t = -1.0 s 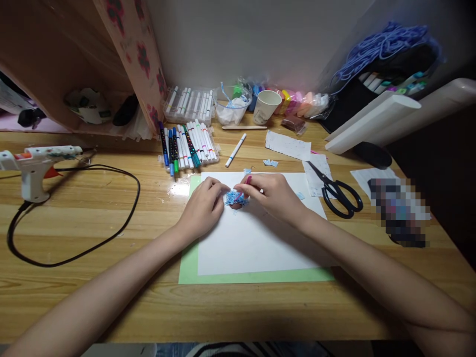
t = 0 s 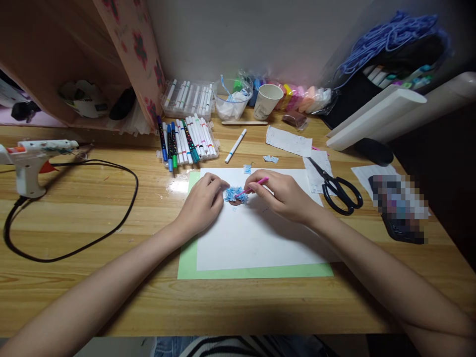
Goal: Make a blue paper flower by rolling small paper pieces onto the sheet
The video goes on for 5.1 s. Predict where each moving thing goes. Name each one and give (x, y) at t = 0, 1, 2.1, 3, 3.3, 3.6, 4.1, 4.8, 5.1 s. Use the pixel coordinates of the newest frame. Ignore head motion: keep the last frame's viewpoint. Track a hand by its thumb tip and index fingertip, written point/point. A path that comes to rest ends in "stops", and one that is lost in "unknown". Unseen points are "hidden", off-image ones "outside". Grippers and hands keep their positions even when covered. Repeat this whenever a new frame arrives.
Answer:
pink stick tool: (257, 184) (263, 200) (243, 186) (244, 179) (239, 178) (236, 177) (242, 177) (256, 174) (274, 194)
left hand: (220, 192)/(230, 189) (223, 187)/(223, 190) (221, 189)/(222, 191) (221, 189)/(223, 190) (221, 189)/(222, 191) (221, 189)/(223, 191) (221, 189)/(223, 192) (223, 190)/(224, 192) (236, 200)/(238, 200)
right hand: (250, 185)/(248, 193) (261, 201)/(251, 203) (243, 198)/(239, 202) (241, 198)/(238, 194) (242, 197)/(235, 196) (241, 197)/(233, 195) (241, 196)/(238, 191) (248, 187)/(245, 183) (279, 197)/(261, 195)

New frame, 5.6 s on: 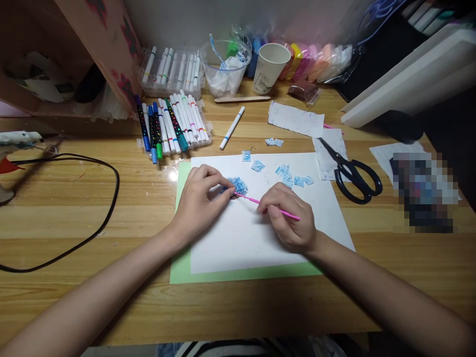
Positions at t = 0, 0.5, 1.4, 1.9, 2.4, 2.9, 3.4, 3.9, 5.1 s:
pink stick tool: (267, 206) (264, 203) (269, 207) (266, 205) (262, 201) (258, 200) (251, 181) (252, 183) (300, 166)
left hand: (231, 189)/(236, 189) (229, 183)/(232, 187) (232, 196)/(234, 197) (229, 189)/(231, 191) (227, 187)/(230, 189) (215, 183)/(223, 181) (214, 185)/(223, 181) (214, 185)/(222, 181) (222, 167)/(229, 169)
right hand: (270, 207)/(260, 216) (264, 204)/(255, 213) (271, 206)/(263, 218) (266, 204)/(258, 213) (264, 202)/(254, 210) (256, 201)/(249, 208) (239, 180)/(241, 191) (244, 185)/(238, 192) (306, 154)/(302, 165)

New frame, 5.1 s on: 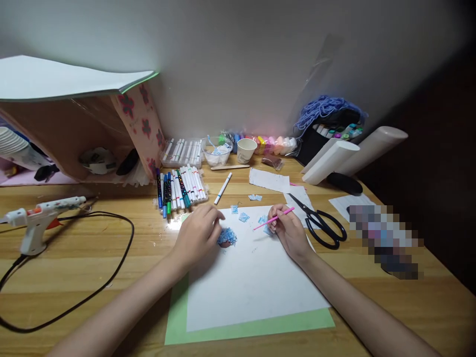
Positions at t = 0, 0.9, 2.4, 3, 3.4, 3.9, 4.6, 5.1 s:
pink stick tool: (274, 219) (279, 216) (285, 218) (290, 220) (293, 221) (295, 222) (277, 208) (275, 210)
left hand: (217, 221)/(223, 222) (274, 219)/(274, 219) (279, 212)/(272, 214) (286, 221)/(284, 222) (287, 219)/(284, 219) (289, 217)/(283, 220) (255, 143)/(245, 139) (218, 136)/(220, 137)
right hand: (275, 210)/(275, 218) (270, 216)/(272, 219) (281, 212)/(277, 217) (280, 213)/(279, 217) (281, 215)/(281, 221) (283, 217)/(282, 224) (282, 205)/(279, 214) (280, 205)/(278, 217)

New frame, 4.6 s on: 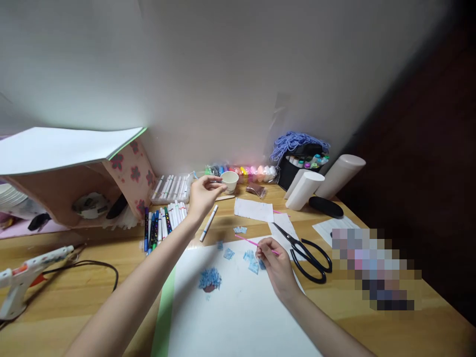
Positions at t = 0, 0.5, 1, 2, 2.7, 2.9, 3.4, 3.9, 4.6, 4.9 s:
pink stick tool: (257, 245) (256, 247) (262, 243) (255, 252) (262, 263) (260, 264) (261, 263) (260, 261) (262, 259) (259, 248)
small blue paper square: (220, 246) (220, 246) (220, 246) (228, 257) (242, 266) (239, 265) (240, 264) (239, 262) (235, 264) (229, 262)
left hand: (230, 185)/(223, 180) (202, 175)/(204, 175) (204, 195)/(213, 192) (231, 253)/(230, 252) (242, 270)/(235, 266) (241, 266)/(235, 263) (240, 264)/(235, 262) (240, 262)/(234, 261) (242, 265)/(236, 257) (233, 262)/(232, 257)
right hand: (260, 243)/(260, 251) (259, 241)/(260, 253) (261, 241)/(260, 242) (247, 258)/(246, 253) (245, 270)/(254, 268) (241, 277)/(252, 266) (245, 269)/(252, 263) (244, 270)/(253, 262) (248, 268)/(256, 265) (255, 261)/(250, 258)

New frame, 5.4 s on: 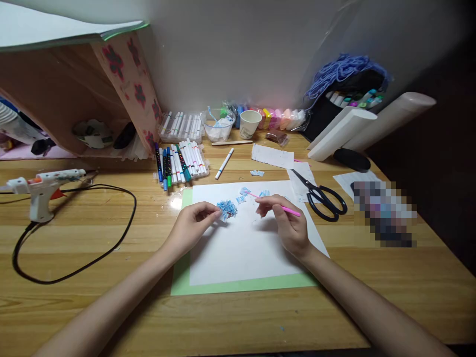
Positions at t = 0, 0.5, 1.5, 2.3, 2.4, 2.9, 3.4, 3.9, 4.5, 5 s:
pink stick tool: (275, 205) (260, 219) (256, 222) (251, 219) (250, 217) (247, 218) (234, 204) (236, 201) (239, 207) (239, 204)
left hand: (223, 212)/(221, 215) (225, 219)/(227, 221) (226, 214)/(227, 215) (226, 211)/(226, 211) (223, 209)/(223, 209) (208, 203)/(211, 202) stops
right hand: (274, 205)/(257, 203) (260, 219)/(253, 226) (254, 224)/(248, 229) (251, 220)/(243, 223) (250, 219)/(243, 222) (247, 218)/(239, 220) (224, 208)/(232, 213) (226, 204)/(229, 210) (233, 208)/(232, 212) (234, 204)/(233, 210)

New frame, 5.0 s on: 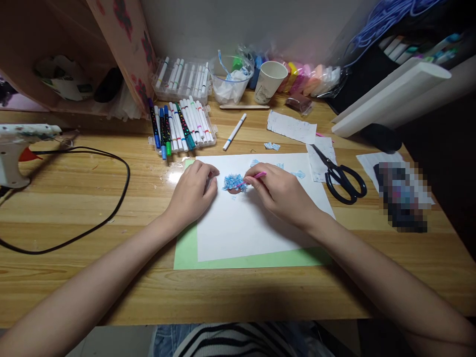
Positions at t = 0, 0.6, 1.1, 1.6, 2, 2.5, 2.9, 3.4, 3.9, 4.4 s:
pink stick tool: (254, 178) (249, 173) (294, 160) (298, 168) (301, 167) (290, 178) (273, 188) (267, 192) (261, 193) (261, 195)
small blue paper square: (252, 174) (252, 174) (252, 174) (251, 167) (256, 167) (226, 194) (230, 193) stops
left hand: (213, 179)/(218, 178) (214, 180)/(218, 177) (212, 178)/(216, 176) (250, 168)/(245, 168) (256, 165)/(248, 167) (225, 195)/(221, 191) (230, 194)/(227, 185) (232, 191)/(229, 184) (231, 189)/(227, 180) (228, 194)/(225, 184)
right hand: (248, 178)/(246, 185) (238, 175)/(248, 184) (303, 147)/(291, 160) (307, 157)/(294, 169) (310, 154)/(296, 168) (294, 168)/(284, 180) (273, 185)/(264, 191) (265, 191)/(256, 195) (259, 195)/(249, 196) (258, 196)/(248, 197)

